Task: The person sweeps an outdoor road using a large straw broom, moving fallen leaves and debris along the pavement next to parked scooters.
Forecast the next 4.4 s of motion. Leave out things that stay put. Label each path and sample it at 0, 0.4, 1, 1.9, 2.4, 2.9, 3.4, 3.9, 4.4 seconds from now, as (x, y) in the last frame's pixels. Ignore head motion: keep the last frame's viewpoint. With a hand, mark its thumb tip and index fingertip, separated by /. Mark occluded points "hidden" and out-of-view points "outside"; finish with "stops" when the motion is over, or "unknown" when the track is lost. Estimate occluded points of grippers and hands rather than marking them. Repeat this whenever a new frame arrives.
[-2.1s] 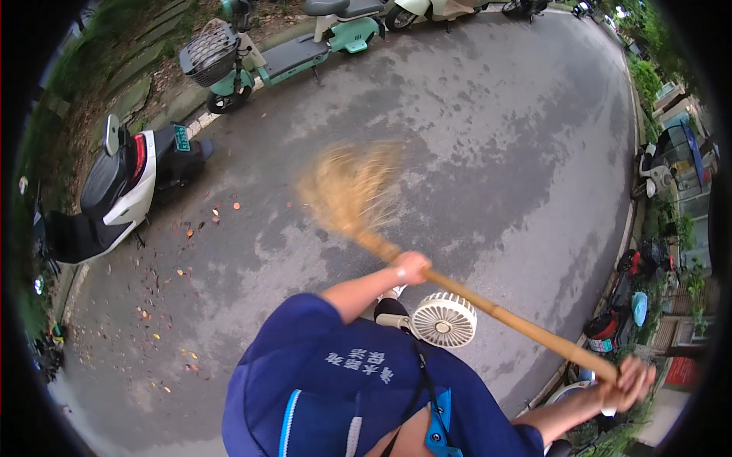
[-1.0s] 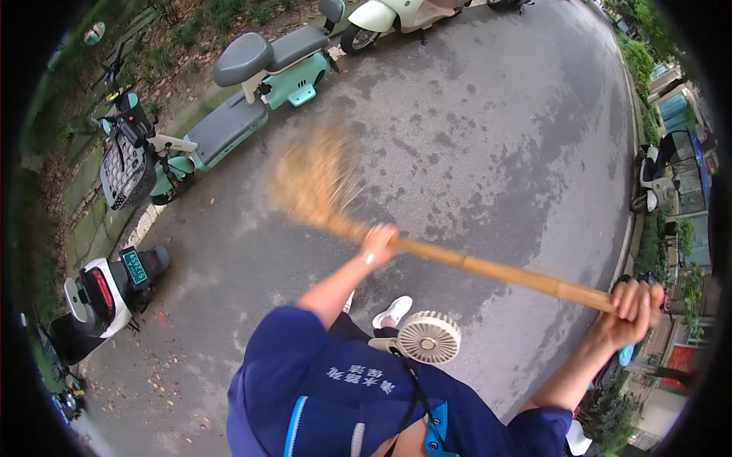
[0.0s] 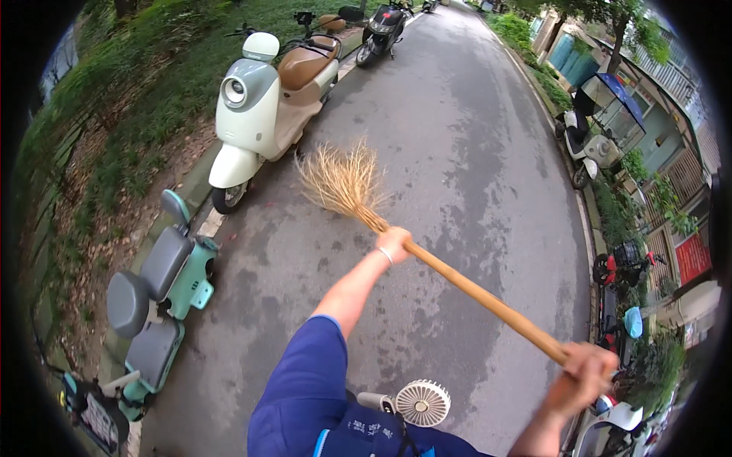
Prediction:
straw broom with bamboo handle: (416, 250) (322, 263) (365, 407) outside outside hidden hidden hidden hidden
left hand: (405, 250)/(402, 244) (330, 283)/(323, 274) (417, 384)/(409, 382) outside outside outside unknown
right hand: (596, 362)/(593, 370) (513, 162)/(516, 161) (659, 354)/(657, 355) unknown

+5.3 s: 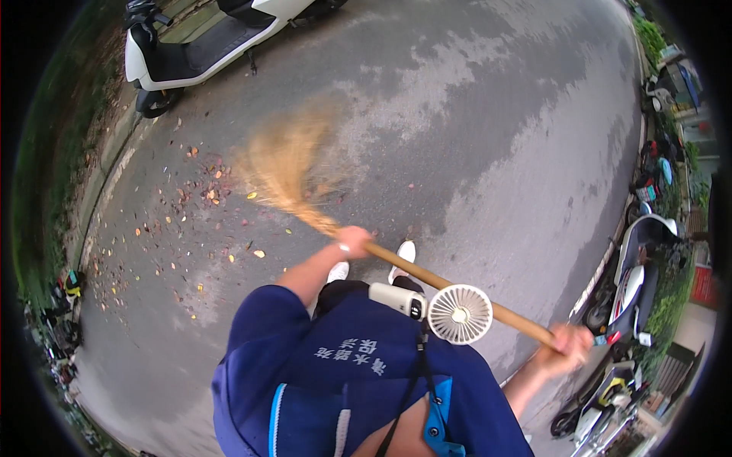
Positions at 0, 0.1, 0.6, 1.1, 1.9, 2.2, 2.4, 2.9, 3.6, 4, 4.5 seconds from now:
straw broom with bamboo handle: (377, 251) (315, 250) (387, 299) (249, 350) (316, 424) (308, 405) (352, 417) (223, 392) outside (196, 434) (196, 451)
left hand: (364, 250)/(366, 245) (314, 248)/(315, 243) (419, 326)/(422, 321) (290, 349)/(286, 342) (320, 407)/(320, 401) (330, 417)/(334, 416) (376, 395)/(380, 390) (229, 355)/(227, 353) outside (210, 411)/(209, 410) (217, 456)/(217, 456)
right hand: (577, 335)/(578, 339) (521, 322)/(525, 322) unknown

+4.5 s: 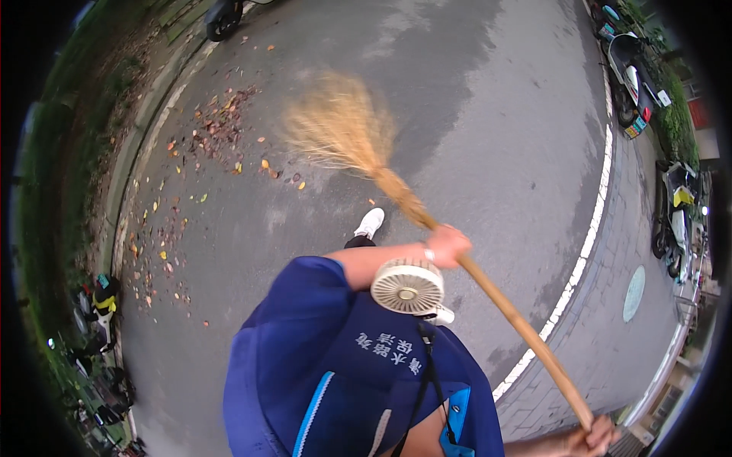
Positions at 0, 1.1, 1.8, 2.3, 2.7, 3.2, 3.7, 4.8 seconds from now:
straw broom with bamboo handle: (429, 224) (236, 198) (207, 98) (216, 55) (190, 43) outside (178, 14) (184, 50)
left hand: (453, 259)/(457, 252) (307, 225)/(309, 220) (250, 121)/(249, 113) (243, 79)/(243, 77) (222, 55)/(221, 51) (256, 1)/outside (206, 14)/(205, 12) (231, 67)/(232, 72)
right hand: (611, 432)/(612, 429) outside (394, 101)/(405, 118) outside outside outside outside (127, 44)/(126, 47)

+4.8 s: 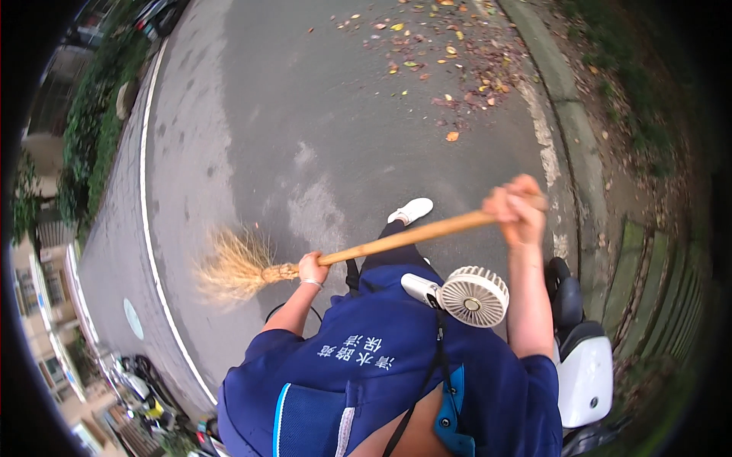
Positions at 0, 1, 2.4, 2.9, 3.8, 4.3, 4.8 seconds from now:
straw broom with bamboo handle: (341, 256) (538, 179) (358, 26) (389, 15) outside outside outside
left hand: (330, 261)/(323, 257) (521, 203)/(513, 190) (337, 50)/(338, 48) (408, 81)/(406, 76) outside outside outside

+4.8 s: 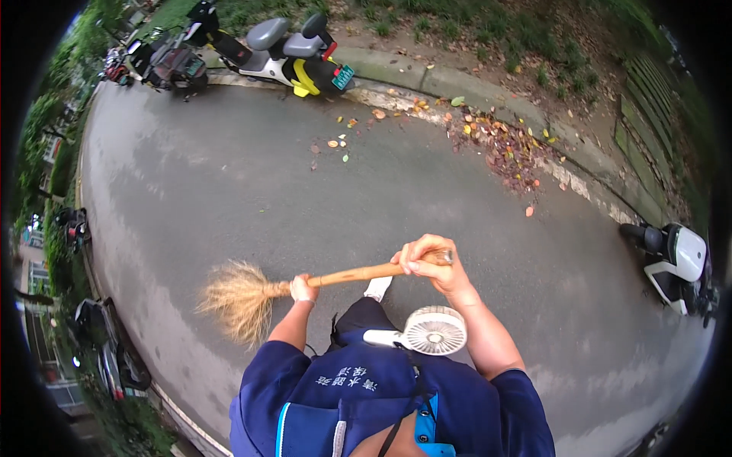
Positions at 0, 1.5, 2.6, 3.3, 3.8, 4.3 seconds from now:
straw broom with bamboo handle: (323, 280) (490, 154) (617, 243) (673, 283) (686, 295) (657, 319)
left hand: (318, 280)/(316, 279) (470, 184)/(470, 181) (581, 245)/(582, 243) (653, 280)/(653, 276) (670, 288)/(669, 285) (645, 354)/(647, 348)
right hand: (419, 269)/(423, 264) (591, 200)/(591, 211) (678, 327)/(678, 332) unknown

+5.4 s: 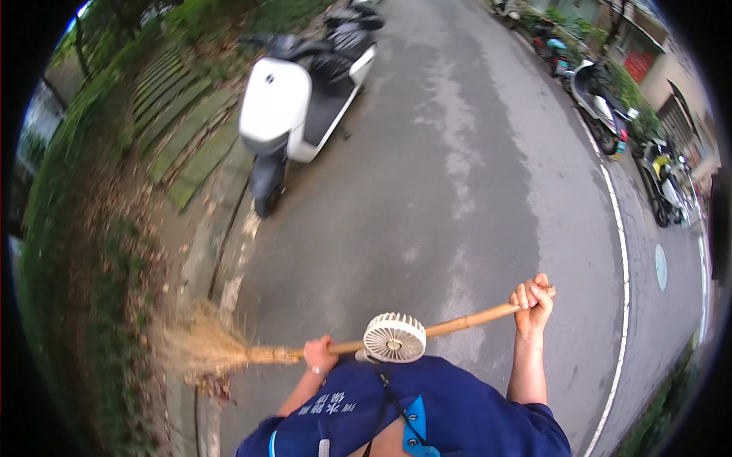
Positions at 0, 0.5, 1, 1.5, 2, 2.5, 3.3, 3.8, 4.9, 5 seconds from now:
straw broom with bamboo handle: (341, 348) (415, 168) (456, 84) (443, 44) (441, 20) (436, 4) outside outside outside outside
left hand: (331, 349)/(331, 346) (385, 217)/(376, 218) (424, 118)/(418, 120) (430, 78)/(426, 81) (430, 45)/(427, 47) (429, 23)/(426, 25) (426, 3)/(424, 4) outside outside outside
right hand: (536, 286)/(539, 281) (488, 87)/(484, 83) (478, 44)/(476, 44) (459, 9)/(458, 9) outside outside outside outside stops

